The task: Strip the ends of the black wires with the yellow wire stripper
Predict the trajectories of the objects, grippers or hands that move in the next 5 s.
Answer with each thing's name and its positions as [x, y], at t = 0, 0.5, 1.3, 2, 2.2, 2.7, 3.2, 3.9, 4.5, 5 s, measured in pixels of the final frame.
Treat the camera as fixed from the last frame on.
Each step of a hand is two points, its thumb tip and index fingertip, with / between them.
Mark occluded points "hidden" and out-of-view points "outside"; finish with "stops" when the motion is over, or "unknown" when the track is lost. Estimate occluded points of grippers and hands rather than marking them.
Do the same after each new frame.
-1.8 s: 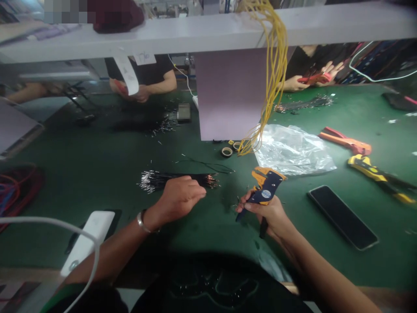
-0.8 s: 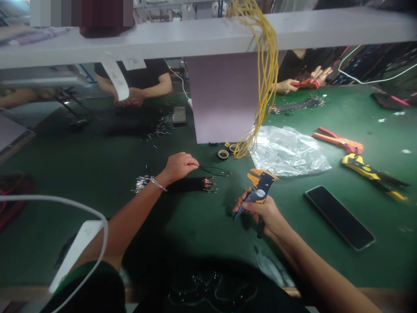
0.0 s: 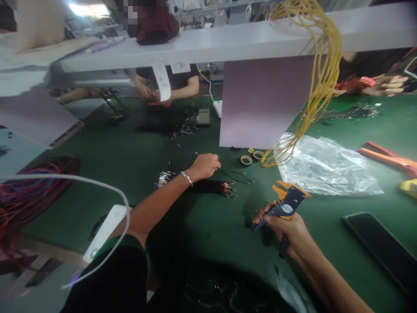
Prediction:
yellow and blue wire stripper: [287, 203] [286, 204] [285, 203] [285, 203] [285, 203] [281, 204] [279, 203] [275, 202] [277, 201] [279, 201]
left hand: [216, 167]/[217, 171] [215, 166]/[218, 169] [214, 168]/[220, 169] [214, 166]/[219, 168] [213, 170]/[217, 171] [214, 179]/[216, 182] [212, 183]/[213, 186] [213, 182]/[214, 184] [228, 166]/[228, 167] [229, 166]/[229, 168]
right hand: [264, 215]/[266, 211] [263, 216]/[265, 211] [262, 217]/[264, 212] [262, 217]/[264, 212] [263, 217]/[265, 212] [261, 219]/[262, 213] [260, 220]/[262, 214] [258, 221]/[259, 215] [260, 219]/[260, 213] [261, 219]/[261, 213]

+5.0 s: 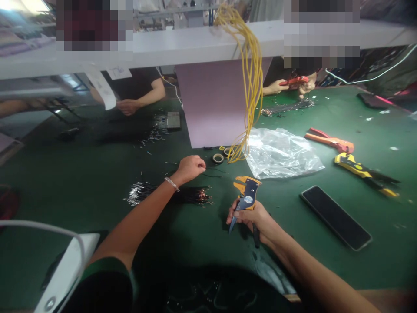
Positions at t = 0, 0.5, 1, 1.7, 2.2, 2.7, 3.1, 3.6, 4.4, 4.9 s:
yellow and blue wire stripper: [247, 194] [246, 195] [242, 201] [243, 202] [243, 203] [243, 204] [241, 205] [237, 211] [234, 215] [232, 220]
thin black wire: [205, 174] [207, 175] [206, 184] [205, 185] [204, 185] [204, 185] [202, 186] [194, 195] [195, 196] [199, 195]
left hand: [202, 168]/[204, 170] [203, 173]/[204, 176] [202, 180]/[202, 185] [201, 182]/[201, 187] [200, 182]/[200, 187] [199, 183]/[200, 187] [197, 183]/[199, 187] [191, 194]/[191, 197] [192, 196]/[191, 199] [198, 192]/[198, 201]
right hand: [234, 215]/[234, 209] [234, 218]/[233, 211] [231, 225]/[230, 217] [229, 223]/[231, 220] [228, 224]/[232, 221] [227, 223]/[232, 221] [225, 225]/[230, 222] [223, 231]/[229, 230] [220, 238]/[229, 235] [220, 243]/[228, 244]

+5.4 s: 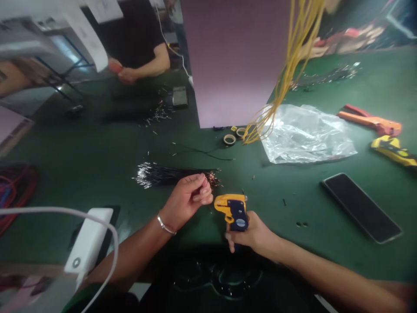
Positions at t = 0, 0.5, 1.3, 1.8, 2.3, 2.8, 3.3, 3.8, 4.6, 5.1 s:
yellow and blue wire stripper: [236, 213] [235, 219] [248, 202] [248, 192] [263, 189] [278, 179] [272, 180] [270, 180] [255, 187] [256, 187]
thin black wire: [203, 181] [208, 184] [200, 178] [209, 183] [214, 188] [205, 169] [202, 151] [202, 149] hidden hidden
left hand: [208, 176]/[205, 190] [213, 182]/[209, 194] [203, 172]/[202, 186] [213, 181]/[214, 194] [218, 190]/[221, 196] [206, 170]/[208, 176] [201, 148]/[202, 150] [200, 148]/[202, 148] [196, 170]/[197, 172] [194, 173]/[197, 174]
right hand: [225, 237]/[233, 241] [227, 244]/[233, 251] [232, 225]/[233, 221] [228, 218]/[228, 205] [239, 206]/[243, 198] [252, 191]/[256, 187] [247, 197]/[251, 190] [246, 197]/[249, 191] [239, 212]/[240, 203] [241, 210]/[241, 201]

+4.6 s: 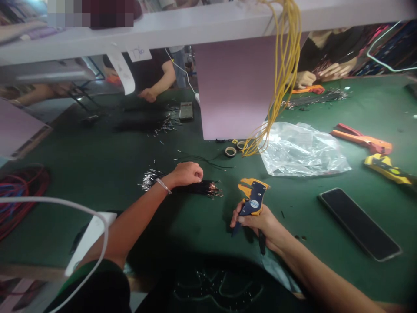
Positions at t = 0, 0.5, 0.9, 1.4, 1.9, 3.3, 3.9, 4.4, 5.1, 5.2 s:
yellow and blue wire stripper: [253, 197] [254, 197] [255, 196] [259, 195] [260, 196] [260, 203] [260, 205] [256, 205] stops
thin black wire: hidden hidden [209, 178] [220, 183] [236, 201] [244, 207] [244, 208] [242, 210] [227, 188] [225, 188]
left hand: [199, 179]/[200, 181] [197, 182]/[200, 183] [202, 179]/[205, 180] [215, 187]/[216, 189] [236, 203]/[237, 204] [244, 212]/[249, 210] [244, 212]/[248, 211] [244, 213]/[246, 212] [228, 192]/[227, 192] [226, 191]/[226, 191]
right hand: [238, 220]/[239, 212] [240, 218]/[241, 210] [241, 217]/[241, 208] [243, 215]/[243, 206] [243, 215]/[243, 207] [239, 214]/[243, 215] [241, 213]/[242, 215] [241, 212]/[243, 221] stops

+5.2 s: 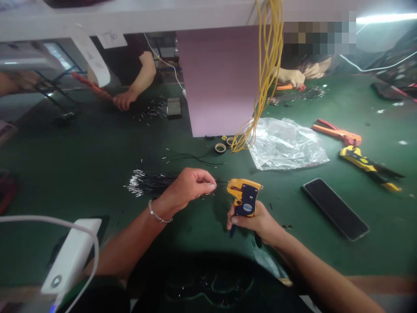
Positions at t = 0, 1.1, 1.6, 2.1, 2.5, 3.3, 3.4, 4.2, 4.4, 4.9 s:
yellow and blue wire stripper: [246, 199] [240, 204] [240, 206] [240, 207] [238, 207] [236, 207] [236, 206] [235, 210] [234, 212] [230, 216]
thin black wire: [215, 185] [217, 191] [217, 192] [217, 193] [213, 193] [204, 197] [203, 197] [198, 194] [198, 190] [200, 188]
left hand: [216, 188]/[216, 188] [219, 193]/[217, 195] [218, 194]/[217, 196] [217, 195]/[217, 197] [212, 196]/[213, 198] [203, 199]/[204, 200] [202, 199]/[205, 200] [197, 195]/[193, 203] [198, 189]/[196, 201] [203, 186]/[197, 198]
right hand: [231, 219]/[232, 215] [230, 232]/[229, 226] [228, 232]/[231, 229] [226, 232]/[231, 229] [226, 231]/[230, 228] [226, 234]/[232, 234] [227, 235]/[232, 235] [223, 236]/[229, 235] [222, 238]/[228, 237] [218, 244]/[224, 241]

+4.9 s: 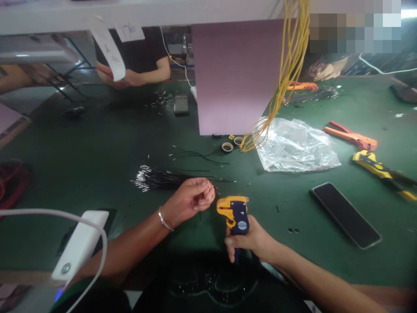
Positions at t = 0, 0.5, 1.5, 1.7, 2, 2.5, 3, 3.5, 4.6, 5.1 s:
thin black wire: [208, 185] [208, 183] [210, 184] [211, 186] [213, 188] [212, 186] [213, 192] [214, 191] [211, 186] [212, 188]
right hand: [224, 242]/[230, 240] [221, 243]/[231, 248] [222, 240]/[230, 243] [223, 235]/[231, 239] [224, 235]/[232, 238] [223, 236]/[230, 239] [224, 234]/[231, 237] [225, 232]/[231, 233] [225, 236]/[232, 239] [227, 240]/[234, 244]

